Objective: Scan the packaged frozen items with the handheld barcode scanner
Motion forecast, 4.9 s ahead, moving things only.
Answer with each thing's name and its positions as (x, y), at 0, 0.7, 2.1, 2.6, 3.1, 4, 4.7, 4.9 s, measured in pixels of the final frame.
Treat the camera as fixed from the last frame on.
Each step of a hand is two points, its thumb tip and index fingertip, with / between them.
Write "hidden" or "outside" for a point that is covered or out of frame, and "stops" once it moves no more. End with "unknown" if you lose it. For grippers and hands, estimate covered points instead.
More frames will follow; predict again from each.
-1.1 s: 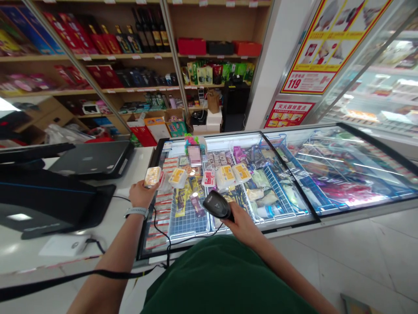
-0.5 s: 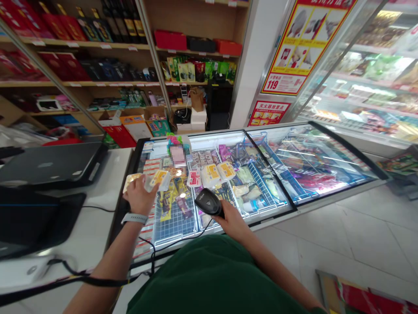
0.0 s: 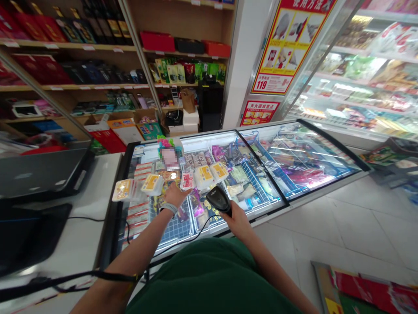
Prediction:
black handheld barcode scanner: (219, 201) (221, 198) (184, 206) (184, 205) (189, 205) (216, 200) stops
clear box with red label: (187, 181) (183, 181) (165, 189) (161, 188) (146, 183) stops
left hand: (190, 189)/(176, 183) (187, 188)/(179, 184) (166, 201)/(157, 189) (164, 199)/(151, 190) (151, 188)/(137, 183) (191, 186)/(177, 181) (192, 184)/(180, 179) (188, 183)/(180, 178)
right hand: (222, 212)/(223, 206) (224, 211)/(225, 205) (191, 218)/(192, 210) (191, 217)/(192, 208) (195, 216)/(195, 210) (219, 212)/(220, 206) stops

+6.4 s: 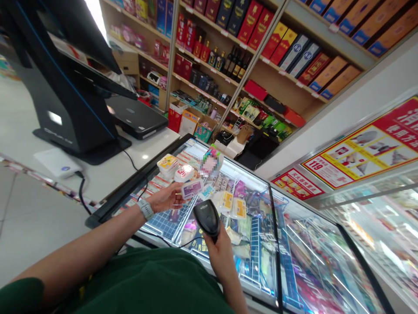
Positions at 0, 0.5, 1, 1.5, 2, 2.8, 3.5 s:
black handheld barcode scanner: (207, 218) (210, 219) (214, 223) (222, 229) (234, 241) (226, 235) (216, 226)
clear box with purple label: (192, 188) (181, 172) (186, 170) stops
clear box with blue label: (208, 192) (208, 192) (208, 192) (208, 192) (210, 191) (201, 193) (190, 185)
left hand: (183, 184)/(188, 194) (185, 175)/(183, 171) (187, 177)/(184, 169) (206, 197)/(200, 186) (211, 202)/(203, 190) (197, 200)/(197, 188) (183, 196)/(184, 181)
right hand: (206, 232)/(207, 222) (209, 233)/(211, 223) (213, 236)/(215, 225) (221, 244)/(223, 237) (231, 254)/(233, 249) (223, 250)/(225, 243) (215, 241)/(217, 233)

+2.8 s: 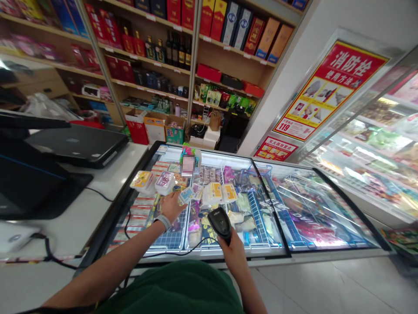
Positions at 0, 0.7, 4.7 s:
black handheld barcode scanner: (220, 222) (206, 220) (222, 226)
clear box with blue label: (187, 194) (171, 193) (143, 178)
left hand: (186, 203)/(182, 192) (167, 206)/(162, 192) unknown
right hand: (220, 236)/(222, 229) (209, 233)/(209, 226) (222, 240)/(224, 234)

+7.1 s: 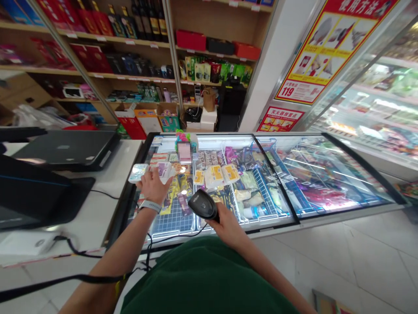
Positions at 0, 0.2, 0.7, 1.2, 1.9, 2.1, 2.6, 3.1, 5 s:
black handheld barcode scanner: (203, 205) (208, 206) (233, 209) (234, 210) (207, 207) (199, 209) (197, 210) (195, 211) (228, 210)
clear box with yellow label: (199, 177) (199, 177) (199, 177) (197, 179) (176, 193) (174, 192) (178, 191) (179, 191) (138, 172)
left hand: (172, 178)/(158, 168) (190, 184)/(181, 175) (205, 184)/(193, 179) (200, 186)/(191, 180) (176, 205)/(169, 194) (175, 204)/(166, 192) (177, 203)/(169, 191) (177, 203)/(169, 192) (218, 183)/(208, 168)
right hand: (208, 219)/(210, 213) (213, 219)/(215, 213) (234, 221)/(236, 217) (234, 222)/(236, 217) (211, 220)/(211, 214) (204, 223)/(205, 217) (203, 224)/(204, 218) (202, 225)/(203, 220) (231, 225)/(232, 218)

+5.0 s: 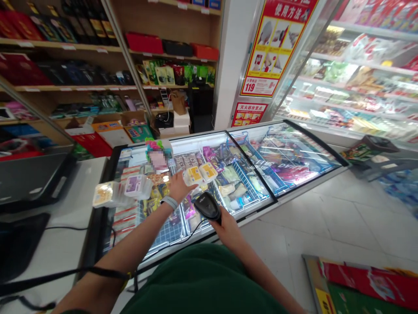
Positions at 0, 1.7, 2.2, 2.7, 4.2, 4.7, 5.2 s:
black handheld barcode scanner: (208, 207) (246, 210) (237, 204) hidden (181, 211) stops
clear box with yellow label: (193, 174) hidden hidden (170, 185) (154, 197) (147, 203) hidden
clear box with yellow label: (208, 171) hidden hidden (184, 178) stops
right hand: (212, 220)/(212, 213) (242, 217)/(242, 223) (233, 213)/(234, 216) unknown

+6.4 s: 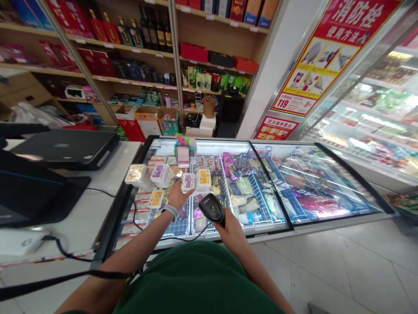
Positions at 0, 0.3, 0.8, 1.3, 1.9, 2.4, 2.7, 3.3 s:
black handheld barcode scanner: (212, 208) (212, 208) (210, 208) (195, 211) (198, 210) (203, 211) (209, 210) (214, 211)
clear box with purple label: (189, 181) (188, 181) (185, 183) (177, 192) (156, 197) (153, 200) stops
left hand: (193, 189)/(182, 183) (191, 190)/(178, 182) (186, 193)/(178, 183) (177, 204)/(170, 192) (161, 205)/(150, 198) (159, 206)/(144, 201) (177, 197)/(166, 190) (190, 191)/(181, 185)
right hand: (215, 221)/(217, 216) (215, 221)/(217, 216) (214, 222)/(216, 218) (201, 224)/(202, 219) (203, 223)/(204, 218) (208, 224)/(208, 218) (213, 223)/(215, 218) (217, 224)/(218, 218)

